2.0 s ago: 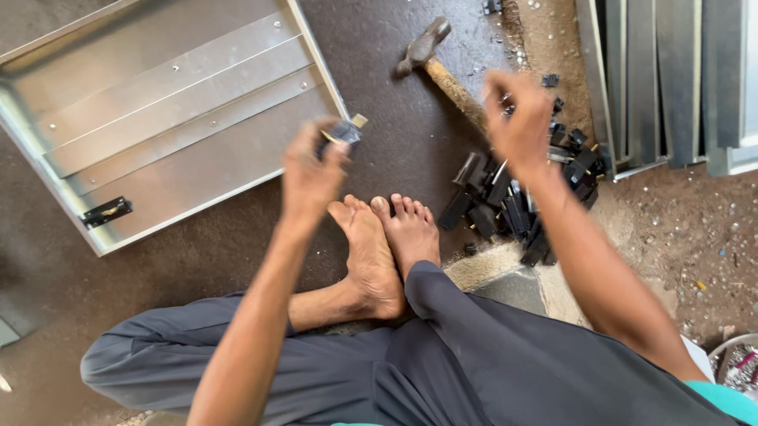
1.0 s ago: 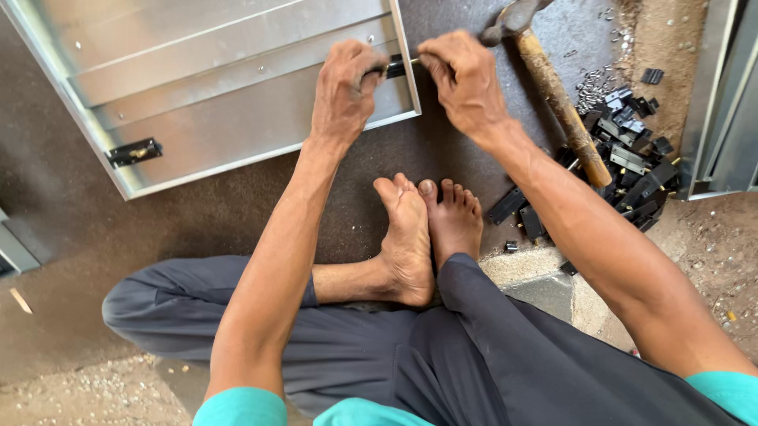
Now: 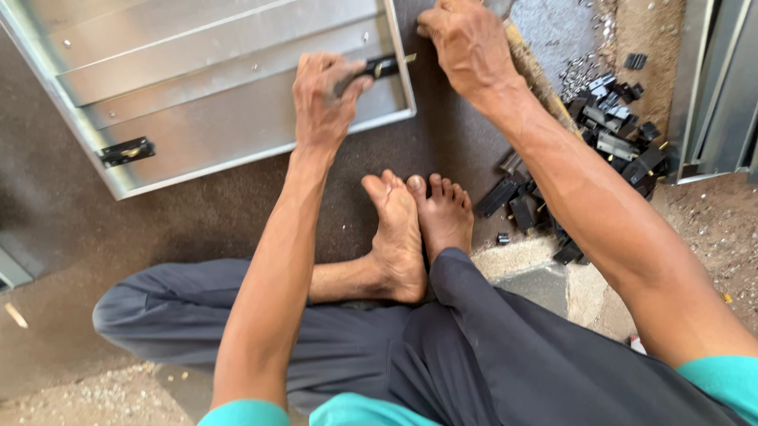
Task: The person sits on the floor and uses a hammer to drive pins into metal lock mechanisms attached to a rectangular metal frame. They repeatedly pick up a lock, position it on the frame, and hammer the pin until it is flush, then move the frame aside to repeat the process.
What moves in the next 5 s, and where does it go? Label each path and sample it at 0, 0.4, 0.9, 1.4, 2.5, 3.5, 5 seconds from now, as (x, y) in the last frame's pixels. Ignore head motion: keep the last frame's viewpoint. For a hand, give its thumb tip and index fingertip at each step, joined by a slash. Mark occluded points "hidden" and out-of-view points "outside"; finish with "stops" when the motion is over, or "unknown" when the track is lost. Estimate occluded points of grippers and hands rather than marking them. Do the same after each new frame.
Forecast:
rectangular metal tray frame: (213, 57) (207, 66) (198, 72) (226, 66) (237, 52) stops
wooden-handled hammer: (535, 77) (535, 77) (535, 77) (535, 77) (438, 101) (725, 101) (583, 111)
black latch with brass bolt: (381, 66) (376, 75) (375, 76) (392, 62) (391, 70) (418, 68) (418, 68)
left hand: (370, 80)/(363, 63) (368, 87)/(361, 74) (370, 88)/(363, 72) (386, 77)/(378, 62) (393, 70)/(377, 75) (570, 121)/(573, 109) (479, 101)/(477, 70)
right hand: (425, 21)/(429, 23) (415, 37)/(420, 27) (397, 93)/(413, 95) (435, 88)/(452, 83) (459, 146)/(474, 160) (679, 175)/(643, 206) (581, 165)/(583, 193)

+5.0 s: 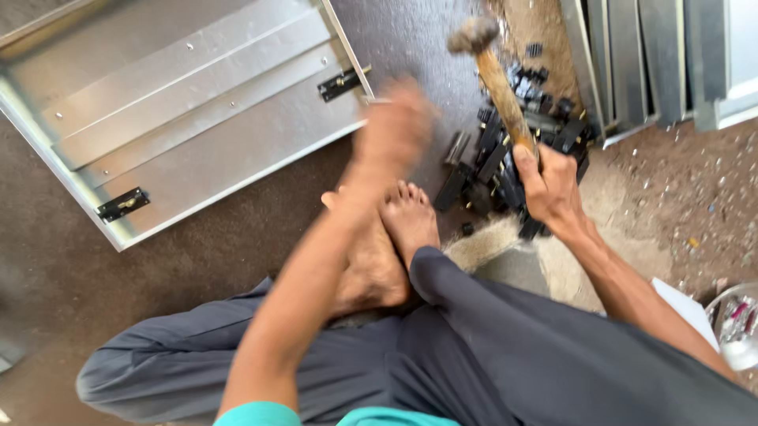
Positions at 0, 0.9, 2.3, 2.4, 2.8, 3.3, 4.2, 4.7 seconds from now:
rectangular metal tray frame: (178, 106) (178, 106) (178, 106) (178, 106) (178, 106) (178, 106) (185, 107) (206, 108)
wooden-handled hammer: (502, 97) (484, 75) (567, 47) (656, 103) (637, 59) (503, 156) (509, 165) (509, 165)
thick dark metal cylinder punch: (456, 148) (351, 66) (350, 67) (351, 66) (348, 63) (398, 173) stops
thin silver punch rod: (379, 102) (459, 156) stops
left hand: (420, 108)/(411, 81) (346, 71)/(350, 50) (352, 76)/(356, 52) (350, 76)/(355, 51) (351, 74)/(352, 45) (360, 108)/(352, 88) (320, 102)/(298, 100) (342, 127)/(329, 117)
right hand: (519, 146)/(529, 171) (506, 147)/(501, 165) (553, 127)/(539, 160) (590, 145)/(563, 124) (542, 131)/(515, 134) (528, 191)/(550, 183) (379, 101)/(374, 90) (504, 195)/(532, 167)

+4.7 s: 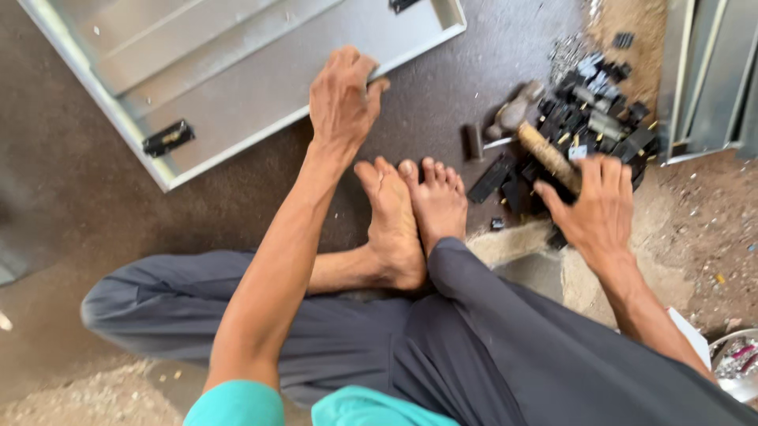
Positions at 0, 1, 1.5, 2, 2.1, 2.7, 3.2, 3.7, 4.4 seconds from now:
rectangular metal tray frame: (237, 30) (235, 30) (240, 36) (238, 44) (241, 46) (246, 36) (238, 5) (224, 27) outside
wooden-handled hammer: (547, 154) (484, 73) (463, 72) (483, 63) (472, 67) (748, 73) (527, 87) (503, 117) (503, 117)
left hand: (385, 81)/(374, 67) (391, 85)/(382, 71) (391, 81)/(380, 68) outside outside outside outside (267, 134)/(313, 148) outside
right hand: (542, 188)/(580, 164) (494, 134)/(498, 160) (491, 130)/(500, 163) (506, 135)/(504, 162) (507, 133)/(506, 162) (618, 138)/(579, 124) (544, 147)/(562, 157) (394, 121)/(368, 93) (73, 256)/(13, 252)

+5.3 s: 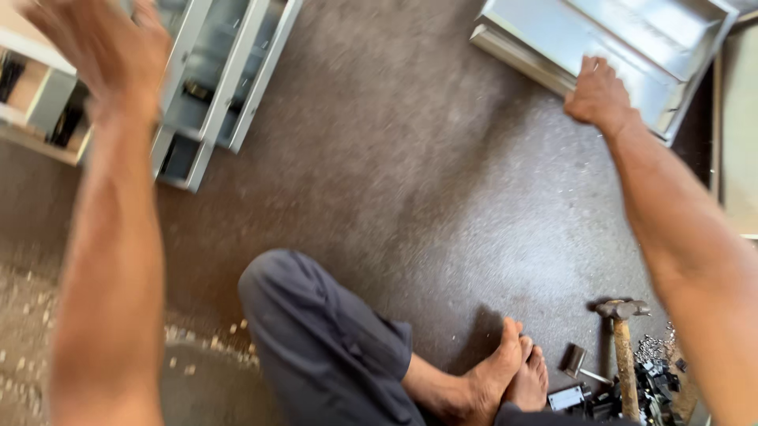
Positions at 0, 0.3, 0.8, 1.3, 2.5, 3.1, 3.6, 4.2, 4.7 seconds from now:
rectangular metal tray frame: (616, 41) (634, 91) (514, 181) (492, 198) (492, 198) (492, 198) (492, 198) (524, 208) (562, 233)
black latch with brass bolt: hidden hidden hidden hidden (503, 240) (546, 262) (569, 272) stops
right hand: (569, 91)/(586, 54) (603, 126)/(593, 103) (616, 314)/(624, 303) (655, 407)/(677, 388) (664, 362)/(662, 364) (642, 355)/(650, 362) (691, 358)/(687, 358) (584, 288)/(585, 293) (587, 292)/(595, 293)

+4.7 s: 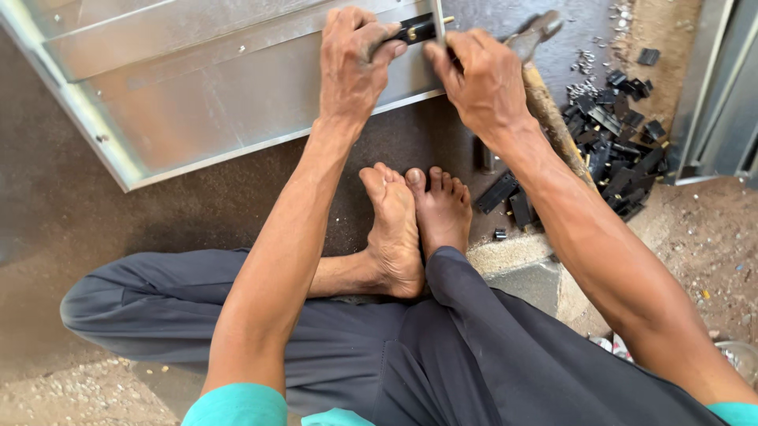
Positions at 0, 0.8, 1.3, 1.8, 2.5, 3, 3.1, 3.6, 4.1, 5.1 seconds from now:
wooden-handled hammer: (548, 112) (510, 63) (473, 61) (615, 63) (640, 102) (571, 119) (577, 127) (593, 171) (586, 85) (566, 141)
black latch with brass bolt: (416, 30) (429, 29) (421, 30) (447, 25) stops
thick dark metal cylinder punch: (488, 157) (488, 157) (488, 157) (488, 157) (488, 157) (488, 157) (488, 157) (488, 157) (488, 157) (522, 107)
thin silver punch rod: (568, 148) (568, 148) (568, 148) (568, 148) (541, 89) (527, 58) (529, 72) (495, 38) outside (605, 146)
left hand: (403, 45)/(395, 28) (410, 34)/(400, 18) (410, 28)/(398, 29) (473, 112)/(481, 106) (536, 72)/(538, 40) (503, 64)/(534, 51) (504, 67)/(535, 59) (544, 32)/(549, 37) (437, 2)/outside (491, 95)/(517, 82)
right hand: (436, 53)/(453, 45) (528, 145)/(525, 159) (503, 123)/(511, 144) (604, 139)/(587, 168) (617, 178)/(598, 203) (573, 180)/(562, 205) (576, 187)/(564, 213) (584, 228)/(573, 249) (598, 177)/(582, 185) (577, 195)/(577, 218)

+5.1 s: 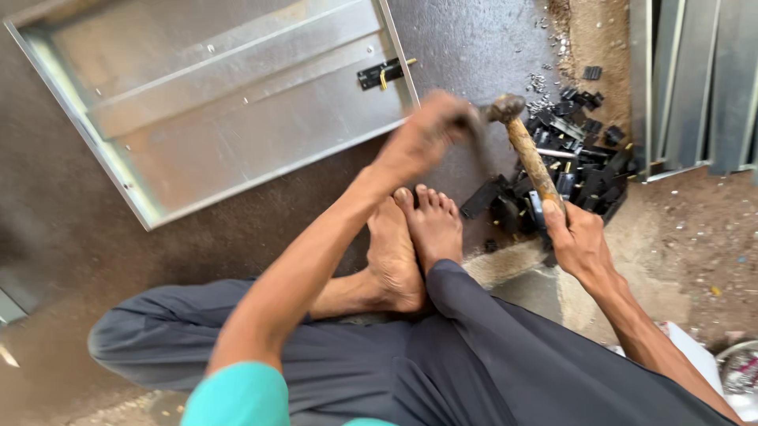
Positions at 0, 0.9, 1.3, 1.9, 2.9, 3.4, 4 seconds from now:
rectangular metal tray frame: (216, 85) (216, 85) (216, 85) (266, 83) (251, 84) (243, 89) (236, 89)
wooden-handled hammer: (529, 160) (500, 92) (457, 119) (530, 179) (530, 179) (498, 138) (470, 119)
thick dark metal cylinder punch: (473, 133) (399, 59) (394, 58) (496, 110) stops
left hand: (450, 128)/(467, 114) (389, 69)/(394, 40) (381, 69)/(387, 44) (398, 81)/(389, 70) (379, 129)/(366, 119) (381, 133)/(370, 126) (383, 137)/(372, 129)
right hand: (545, 203)/(553, 226) (520, 160)/(518, 188) (482, 176)/(486, 191) (527, 69)/(536, 57) (520, 201)/(549, 180) (509, 200)/(508, 198) (475, 165)/(482, 191)

